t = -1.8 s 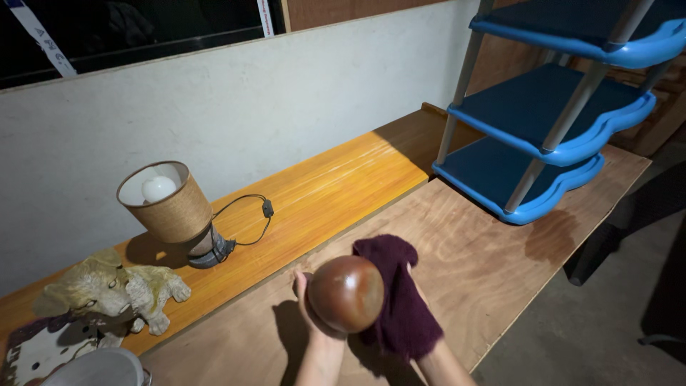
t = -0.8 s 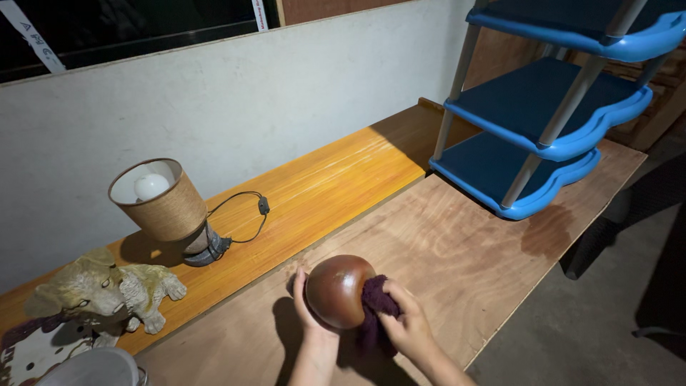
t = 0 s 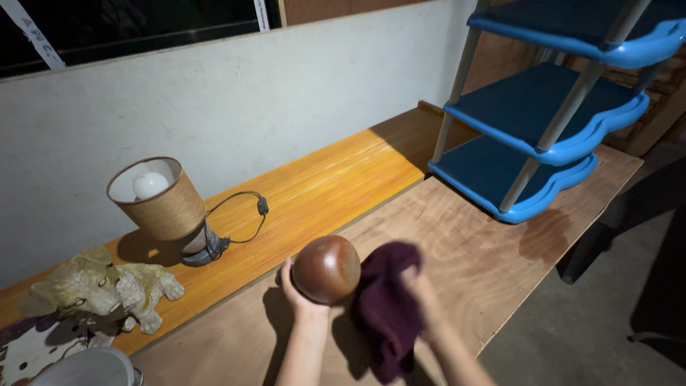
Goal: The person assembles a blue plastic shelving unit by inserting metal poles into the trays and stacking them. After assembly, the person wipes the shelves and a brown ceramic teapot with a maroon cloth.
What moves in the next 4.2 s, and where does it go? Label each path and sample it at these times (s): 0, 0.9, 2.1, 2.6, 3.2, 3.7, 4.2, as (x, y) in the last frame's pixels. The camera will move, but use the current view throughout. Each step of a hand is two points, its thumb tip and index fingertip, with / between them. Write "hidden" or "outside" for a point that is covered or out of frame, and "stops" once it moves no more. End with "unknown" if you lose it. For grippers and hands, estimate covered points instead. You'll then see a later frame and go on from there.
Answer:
brown gourd-shaped ceramic vessel: (326, 269) (361, 304) (356, 296) (356, 298) (364, 295) (381, 295) (377, 302)
maroon cloth: (388, 306) (399, 303) (384, 307) (377, 313) (400, 293) (431, 299) (395, 303)
left hand: (286, 258)/(305, 250) (368, 275)/(359, 270) (366, 284)/(357, 279) (365, 288)/(355, 282) (382, 278)/(371, 266) (396, 275)/(383, 267) (391, 267)/(384, 255)
right hand: (405, 271)/(392, 259) (410, 262)/(394, 262) (394, 286)/(390, 283) (386, 289)/(376, 281) (386, 331)/(394, 313) (467, 269)/(453, 266) (389, 274)/(390, 259)

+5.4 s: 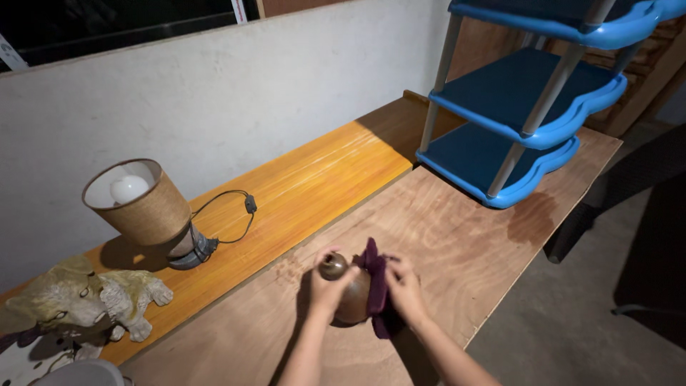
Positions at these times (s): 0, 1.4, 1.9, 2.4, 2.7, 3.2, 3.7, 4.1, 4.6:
brown gourd-shaped ceramic vessel: (348, 294) (341, 282) (370, 290) (335, 284) (337, 284) (341, 277) (396, 245) (448, 232) (451, 240)
maroon cloth: (376, 285) (362, 277) (402, 273) (349, 278) (378, 275) (369, 282) (384, 308) (389, 317) (394, 323)
left hand: (357, 270)/(339, 250) (353, 263)/(348, 261) (329, 246)/(333, 245) (327, 252)/(326, 252) (298, 256)/(297, 257) (311, 253)/(310, 252) (351, 227)/(352, 227) (427, 206)/(428, 207) (450, 218)/(446, 212)
right hand: (388, 268)/(383, 259) (361, 277)/(358, 253) (393, 257)/(371, 261) (356, 285)/(353, 264) (384, 258)/(379, 243) (377, 285)/(371, 264) (410, 273)/(392, 274) (400, 300)/(385, 295) (396, 307)/(387, 295)

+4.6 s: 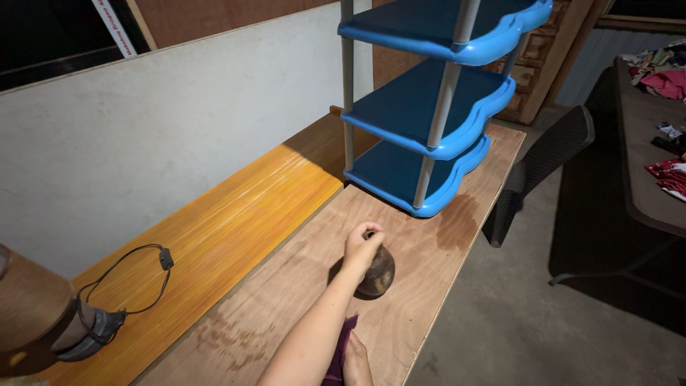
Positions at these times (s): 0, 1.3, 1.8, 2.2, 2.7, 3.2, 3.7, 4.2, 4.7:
maroon cloth: (341, 352) outside outside outside outside outside outside outside (264, 359)
aluminum pot lid: outside outside outside outside outside outside outside (225, 285) (259, 314)
left hand: (383, 235)/(379, 229) outside outside outside outside outside outside (196, 359)/(204, 347) (229, 339)/(237, 330)
right hand: (343, 332)/(334, 320) (132, 345)/outside outside outside outside outside outside outside/(183, 366) (283, 288)/(283, 281)

